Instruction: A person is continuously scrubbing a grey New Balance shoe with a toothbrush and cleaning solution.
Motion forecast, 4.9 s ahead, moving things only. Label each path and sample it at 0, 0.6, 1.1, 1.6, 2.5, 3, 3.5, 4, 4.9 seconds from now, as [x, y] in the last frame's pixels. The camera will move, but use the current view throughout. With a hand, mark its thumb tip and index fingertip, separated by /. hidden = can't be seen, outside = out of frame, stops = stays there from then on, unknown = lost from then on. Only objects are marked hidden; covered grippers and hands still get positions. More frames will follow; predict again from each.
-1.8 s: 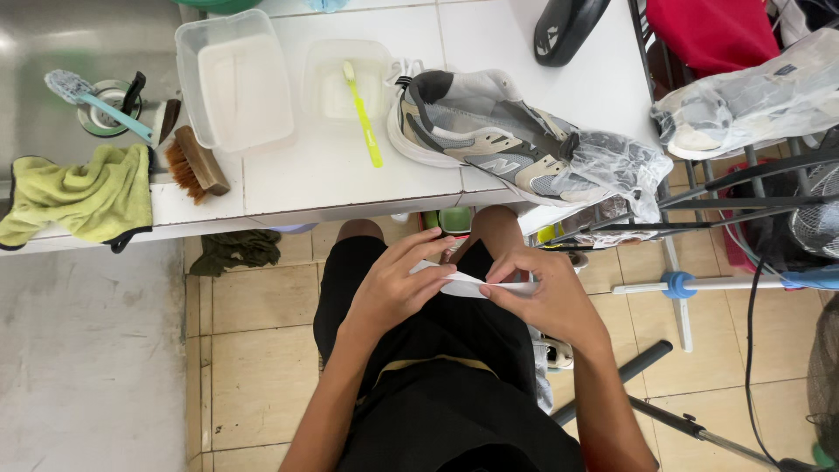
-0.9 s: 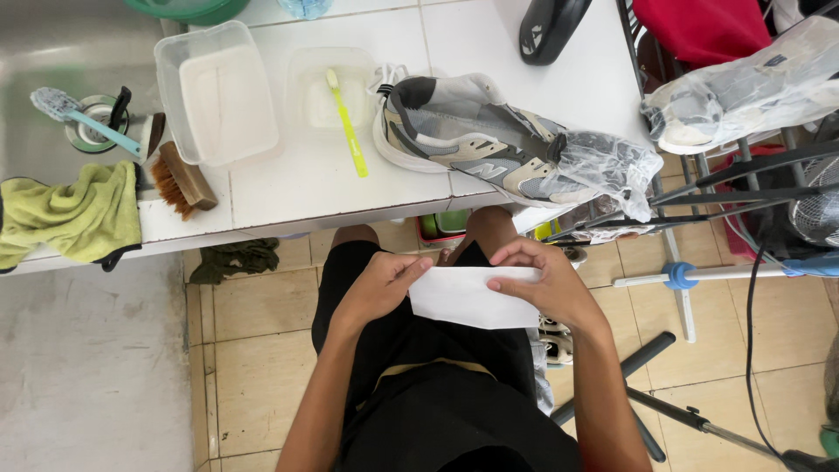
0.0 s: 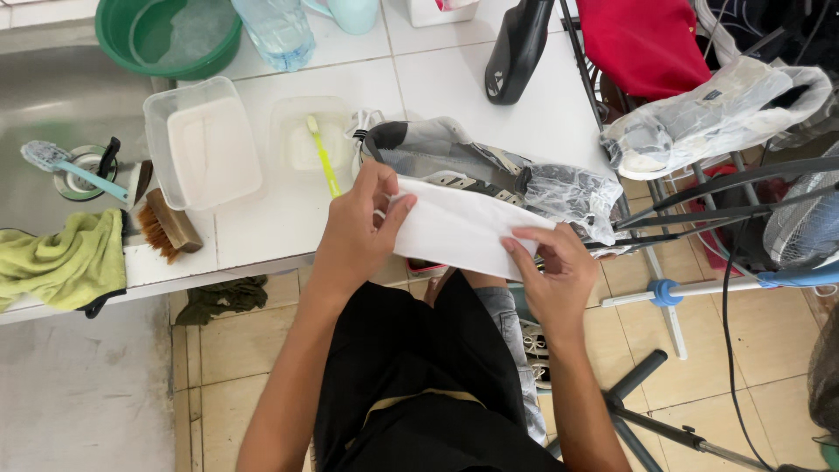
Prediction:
white tissue sheet: [464, 228] [468, 196] [476, 200] [476, 188] [404, 183] [447, 164] [409, 181] [489, 211] [486, 211]
yellow-green toothbrush: [324, 159] [324, 159] [324, 159] [324, 159] [324, 159] [319, 148] [406, 110] [556, 214] [576, 176]
left hand: [411, 198]/[391, 192] [411, 170]/[410, 174] [459, 206]/[450, 212] [466, 212]/[462, 218] [504, 201]/[494, 185] [519, 201]/[514, 179] [496, 186]/[504, 177] [475, 176]/[468, 193] [504, 203]/[475, 166]
right hand: [504, 240]/[518, 234] [490, 215]/[516, 205] [501, 224]/[517, 223] [483, 223]/[492, 209] [337, 144]/[356, 148] [357, 177]/[355, 174] [431, 120]/[415, 105] [574, 224]/[568, 212] [602, 181]/[595, 167]

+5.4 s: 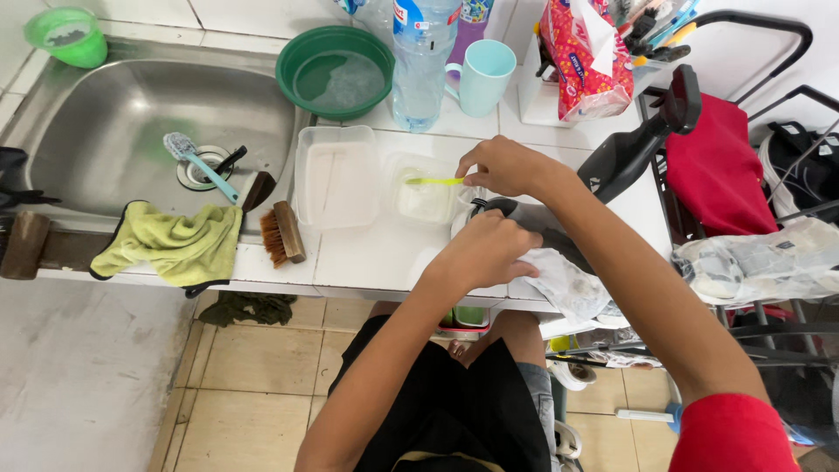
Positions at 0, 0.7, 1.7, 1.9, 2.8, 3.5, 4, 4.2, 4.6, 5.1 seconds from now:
white tissue sheet: [553, 275] [564, 232] [566, 234] [566, 237] [571, 249] [554, 291] [556, 295] [550, 293] [553, 292] [559, 296]
yellow-green toothbrush: [448, 181] [622, 244] [664, 274] [681, 281] [677, 203] [483, 203] [451, 205] [454, 203] [479, 193] [575, 266]
grey New Balance sneaker: [557, 256] [579, 249] [581, 251] [581, 254] [588, 260] [574, 285] [560, 279] [555, 281] [565, 277] [578, 284]
left hand: [535, 275]/[523, 251] [556, 224]/[523, 211] [556, 225]/[522, 212] [557, 227]/[523, 216] [561, 231]/[540, 228] [531, 276]/[532, 251] [528, 285]/[520, 272] [524, 283]/[513, 273] [519, 279]/[512, 278] [520, 279]/[511, 280]
right hand: [466, 178]/[459, 182] [638, 253]/[633, 237] [680, 290]/[674, 273] [702, 292]/[690, 278] [722, 210]/[708, 209] [511, 198]/[506, 203] [476, 200]/[477, 203] [474, 199]/[475, 196] [505, 186]/[504, 185] [607, 258]/[610, 280]

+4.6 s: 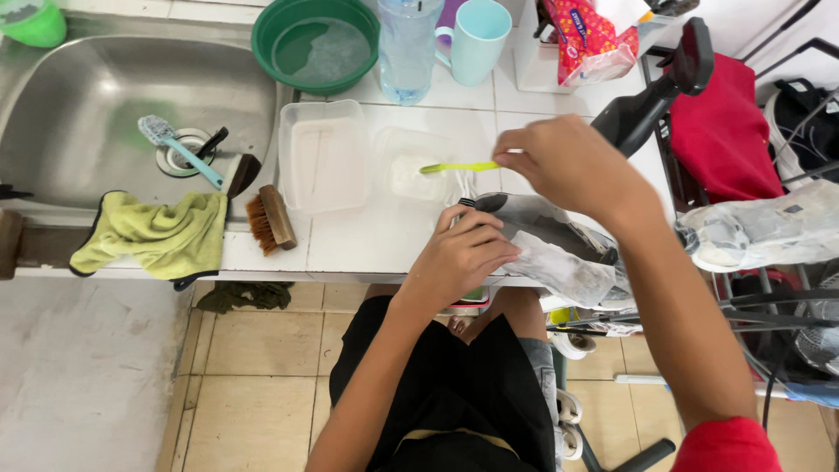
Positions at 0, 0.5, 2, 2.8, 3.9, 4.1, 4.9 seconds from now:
yellow-green toothbrush: [475, 167] [578, 240] [478, 154] [653, 225] [595, 235] [566, 234] [562, 231]
left hand: [519, 255]/[511, 254] [519, 255]/[510, 257] [495, 282]/[453, 204] [530, 253]/[538, 229] [541, 285]/[541, 271] [544, 296]/[545, 277] [522, 285]/[534, 254]
right hand: [502, 158]/[501, 156] [611, 231]/[614, 253] [506, 153]/[499, 151] [682, 242]/[677, 245] [579, 293]/[600, 241] [559, 299]/[562, 249] [569, 290]/[572, 258]

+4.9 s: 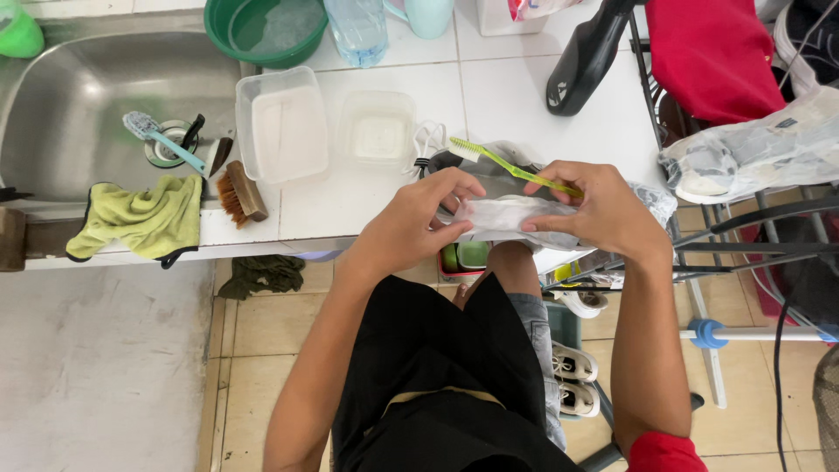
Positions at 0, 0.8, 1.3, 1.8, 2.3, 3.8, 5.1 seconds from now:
white tissue sheet: [505, 216] [504, 214] [518, 217] [523, 180] stops
yellow-green toothbrush: [515, 170] [506, 166] [516, 155] [530, 229] [523, 229] [583, 207] [504, 106]
left hand: [470, 228]/[479, 194] [462, 202]/[468, 182] [464, 205]/[463, 200] [439, 196]/[449, 166] [458, 244]/[420, 158] [464, 232]/[425, 173] [462, 235]/[420, 179]
right hand: [528, 230]/[529, 198] [519, 209]/[518, 197] [525, 209]/[528, 186] [546, 234]/[563, 223] [554, 210]/[553, 229] [605, 218]/[605, 194] [527, 110]/[521, 101]

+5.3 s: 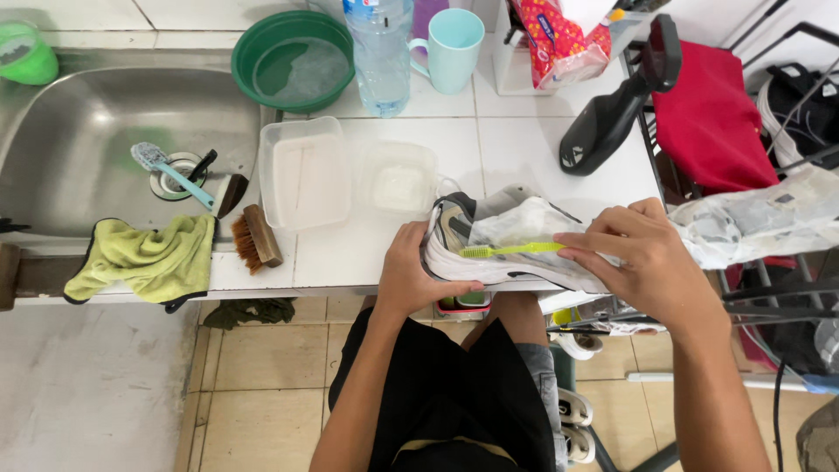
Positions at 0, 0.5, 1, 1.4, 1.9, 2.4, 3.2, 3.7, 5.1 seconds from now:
yellow-green toothbrush: [532, 248] [596, 272] [643, 296] [652, 307] [643, 313] [415, 196] [649, 303] [636, 308] [622, 313]
grey New Balance sneaker: [551, 244] [555, 247] [555, 251] [554, 253] [555, 250] [564, 246] [567, 250] [568, 253] [592, 254]
left hand: [478, 287]/[440, 224] [479, 286]/[442, 230] [476, 287]/[436, 242] [476, 288]/[434, 243] [472, 293]/[434, 239] [460, 278]/[436, 240] [485, 288]/[442, 229] [483, 282]/[446, 227] [607, 245]/[580, 251]
right hand: [566, 254]/[557, 239] [631, 280]/[620, 265] [683, 314]/[677, 296] [665, 324]/[668, 308] [653, 324]/[655, 317] [439, 255]/[436, 221] [675, 333]/[667, 321] [654, 331]/[647, 319] [637, 337]/[624, 326]

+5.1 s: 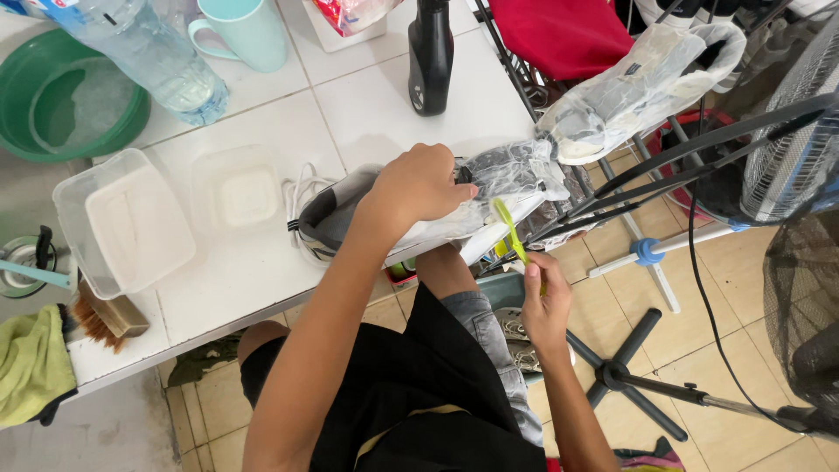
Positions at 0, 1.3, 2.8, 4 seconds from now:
yellow-green toothbrush: [516, 243] [308, 226] [458, 261] [509, 265]
grey New Balance sneaker: [448, 203] [382, 214] [418, 208] [423, 206]
left hand: [469, 185]/[441, 203] [321, 278]/[316, 269] [367, 248]/[357, 237] [322, 239]/[314, 228]
right hand: [535, 262]/[522, 254] [359, 268]/[345, 233] [468, 294]/[466, 272] [513, 299]/[513, 280]

